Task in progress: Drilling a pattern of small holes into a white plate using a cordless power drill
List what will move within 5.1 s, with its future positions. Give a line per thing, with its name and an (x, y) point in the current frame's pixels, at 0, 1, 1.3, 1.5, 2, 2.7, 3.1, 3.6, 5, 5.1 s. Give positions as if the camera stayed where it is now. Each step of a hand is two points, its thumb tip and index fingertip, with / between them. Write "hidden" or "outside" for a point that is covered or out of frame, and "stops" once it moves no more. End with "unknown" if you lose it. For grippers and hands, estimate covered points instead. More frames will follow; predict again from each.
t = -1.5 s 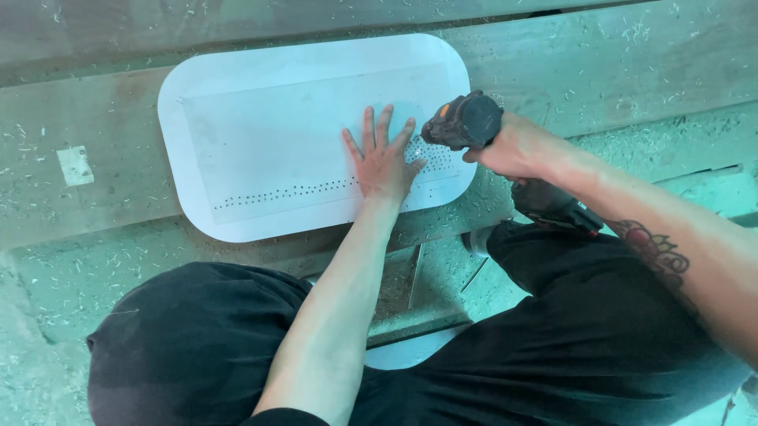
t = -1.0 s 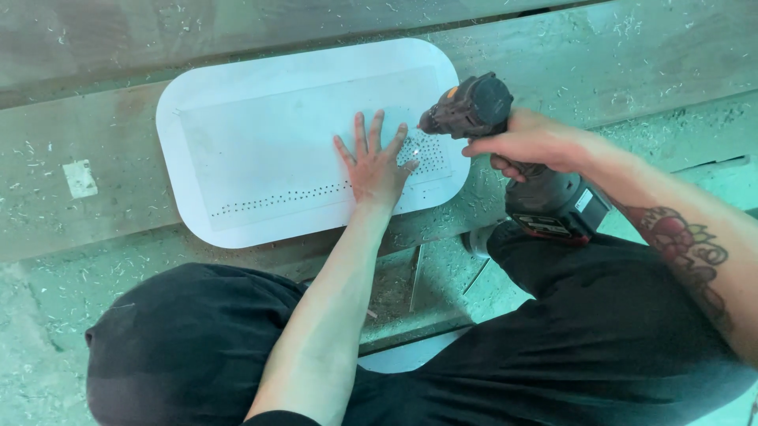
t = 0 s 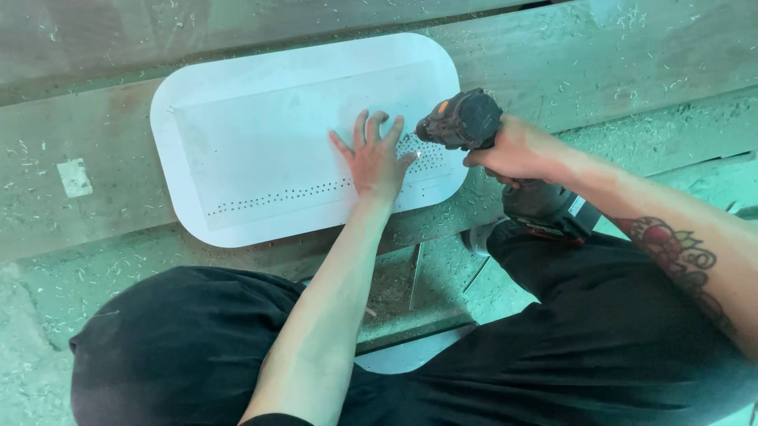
right hand: (467, 155)/(478, 165) (453, 148)/(474, 164) (456, 147)/(481, 160) (456, 149)/(481, 162) (449, 148)/(476, 160) (442, 143)/(473, 155) (440, 135)/(474, 156) (457, 142)/(473, 145) (469, 147)/(475, 154) (467, 144)/(474, 153)

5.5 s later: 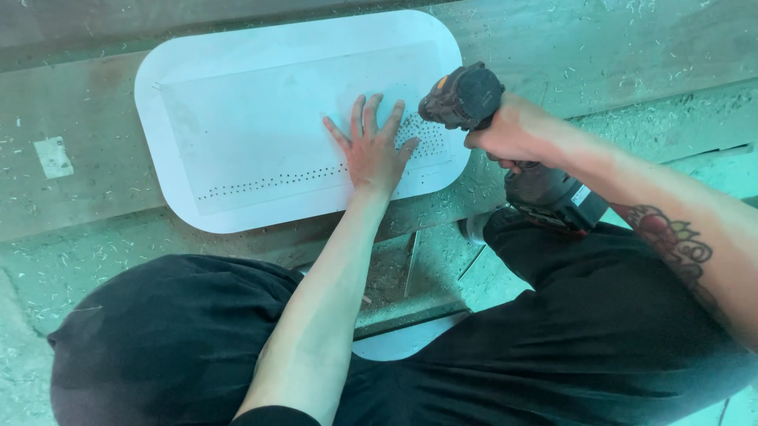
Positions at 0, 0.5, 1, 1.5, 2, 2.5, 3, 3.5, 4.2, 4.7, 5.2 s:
black cordless power drill: (471, 101) (470, 90) (468, 92) (472, 91) (476, 96) (521, 75) (622, 53) (545, 113) (496, 101) (492, 95) (483, 100)
left hand: (417, 141)/(404, 105) (419, 140)/(403, 100) (418, 139)/(402, 99) (421, 138)/(402, 98) (418, 141)/(405, 106) (420, 139)/(410, 114) (427, 139)/(413, 145) (385, 118)/(351, 87) (416, 136)/(400, 106) (420, 134)/(404, 91) unknown
right hand: (462, 133)/(480, 142) (470, 136)/(474, 139) (473, 137)/(475, 141) (474, 137)/(466, 126) (453, 115)/(467, 134) (496, 113)/(512, 122) (573, 83)/(569, 80) (504, 129)/(513, 178) (468, 136)/(493, 155) (475, 125)/(493, 139) (468, 126)/(484, 138)

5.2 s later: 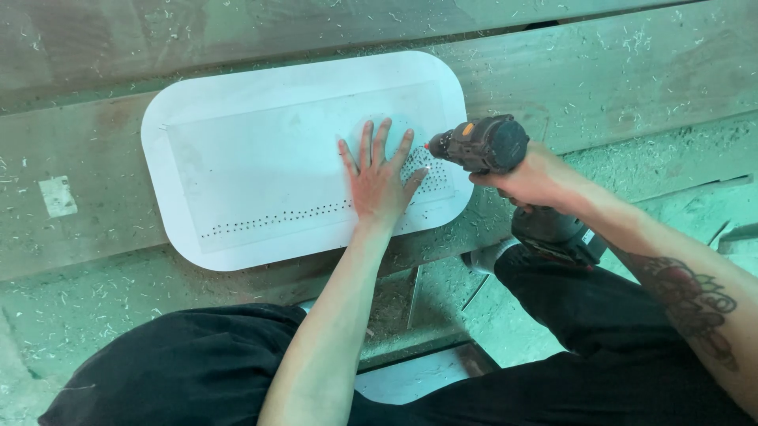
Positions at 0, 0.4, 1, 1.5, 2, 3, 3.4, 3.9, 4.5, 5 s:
black cordless power drill: (490, 147) (491, 149) (487, 144) (471, 136) (473, 135) (470, 135) (474, 131) (477, 128) (543, 93) (495, 134)
right hand: (475, 171)/(492, 183) (468, 162)/(485, 171) (462, 168)/(491, 184) (453, 167)/(488, 179) (457, 165)/(495, 176) (461, 164)/(490, 176) (452, 164)/(485, 168) (464, 150)/(489, 169) (515, 137)/(529, 152) (484, 166)/(495, 179)

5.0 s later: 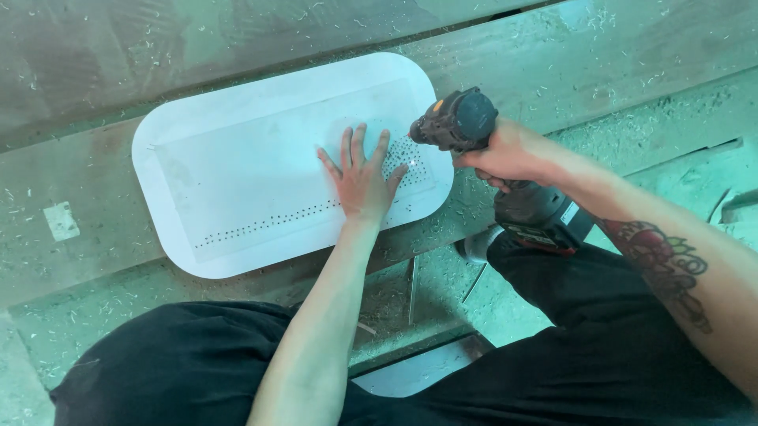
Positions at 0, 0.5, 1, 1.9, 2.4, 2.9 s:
black cordless power drill: (464, 124) (457, 129) (453, 129) (437, 118) stops
right hand: (458, 156)/(470, 168) (454, 157)/(462, 162) (444, 154)/(452, 156) (440, 151)/(470, 169) (445, 154)/(471, 171) (447, 155)/(470, 173)

